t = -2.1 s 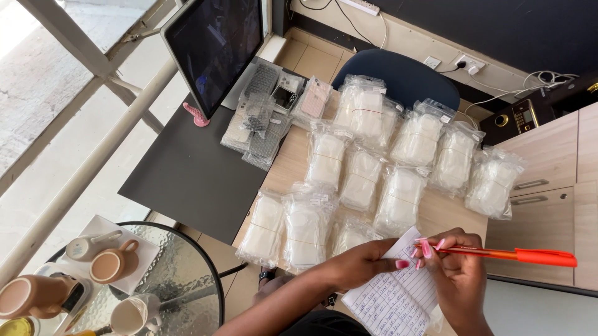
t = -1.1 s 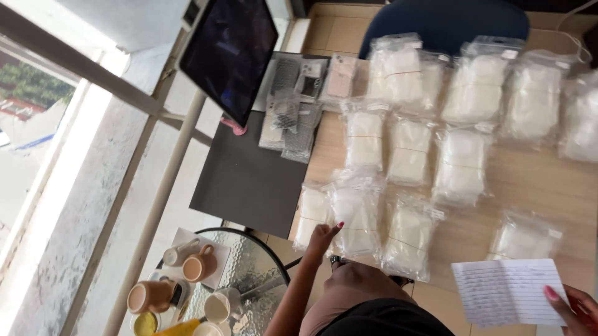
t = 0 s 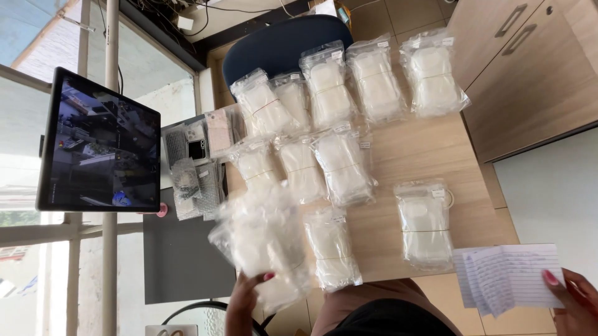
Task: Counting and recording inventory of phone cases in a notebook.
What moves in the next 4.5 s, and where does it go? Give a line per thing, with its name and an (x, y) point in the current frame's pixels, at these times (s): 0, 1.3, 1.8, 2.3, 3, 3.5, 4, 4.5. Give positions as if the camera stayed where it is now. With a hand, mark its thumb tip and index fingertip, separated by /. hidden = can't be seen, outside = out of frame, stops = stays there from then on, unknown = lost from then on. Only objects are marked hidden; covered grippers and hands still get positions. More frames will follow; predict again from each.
small lined notebook: (509, 277) hidden hidden (393, 253) (368, 260) (263, 323) outside outside
orange pen: hidden hidden hidden hidden hidden (324, 298) (299, 290) (311, 304)
thick bundle of bagged clear phone cases: (263, 247) (387, 171) stops
slim bundle of bagged clear phone cases: (255, 267) (255, 267) (265, 256) (267, 242) (306, 155) (312, 161) stops
left hand: (269, 278)/(267, 253) (361, 247)/(336, 224) (269, 262)/(251, 261) (254, 268)/(244, 254) (305, 196)/(281, 175) (271, 273)/(287, 263) (261, 298)/(278, 286) (246, 309)/(261, 298)

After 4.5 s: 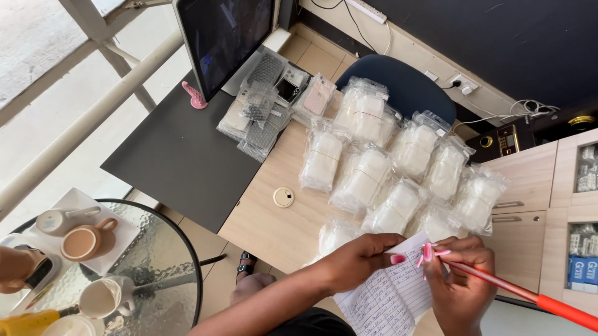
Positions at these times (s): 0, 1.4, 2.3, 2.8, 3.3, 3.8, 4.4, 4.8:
small lined notebook: (388, 292) (395, 289) (386, 279) (278, 242) (278, 233) stops
orange pen: (519, 291) (521, 284) (527, 257) (352, 296) (343, 285) (439, 283) (427, 263) (422, 266)
labelled bundle of bagged clear phone cases: (336, 237) (336, 237) (336, 237) (336, 237) (349, 254) (356, 237) (381, 246) (381, 248)
left hand: (404, 258)/(414, 258) (410, 257)/(422, 256) (392, 250)/(405, 248) (281, 229)/(284, 224) (342, 259)/(321, 258) (341, 236)/(354, 221) (343, 245)/(360, 233) (345, 255)/(362, 241)
right hand: (427, 252)/(449, 257) (437, 251)/(459, 255) (440, 243)/(461, 252) (346, 281)/(359, 273) (332, 272)/(348, 266) (432, 244)/(416, 232) (411, 231)/(424, 210) (412, 236)/(424, 214)

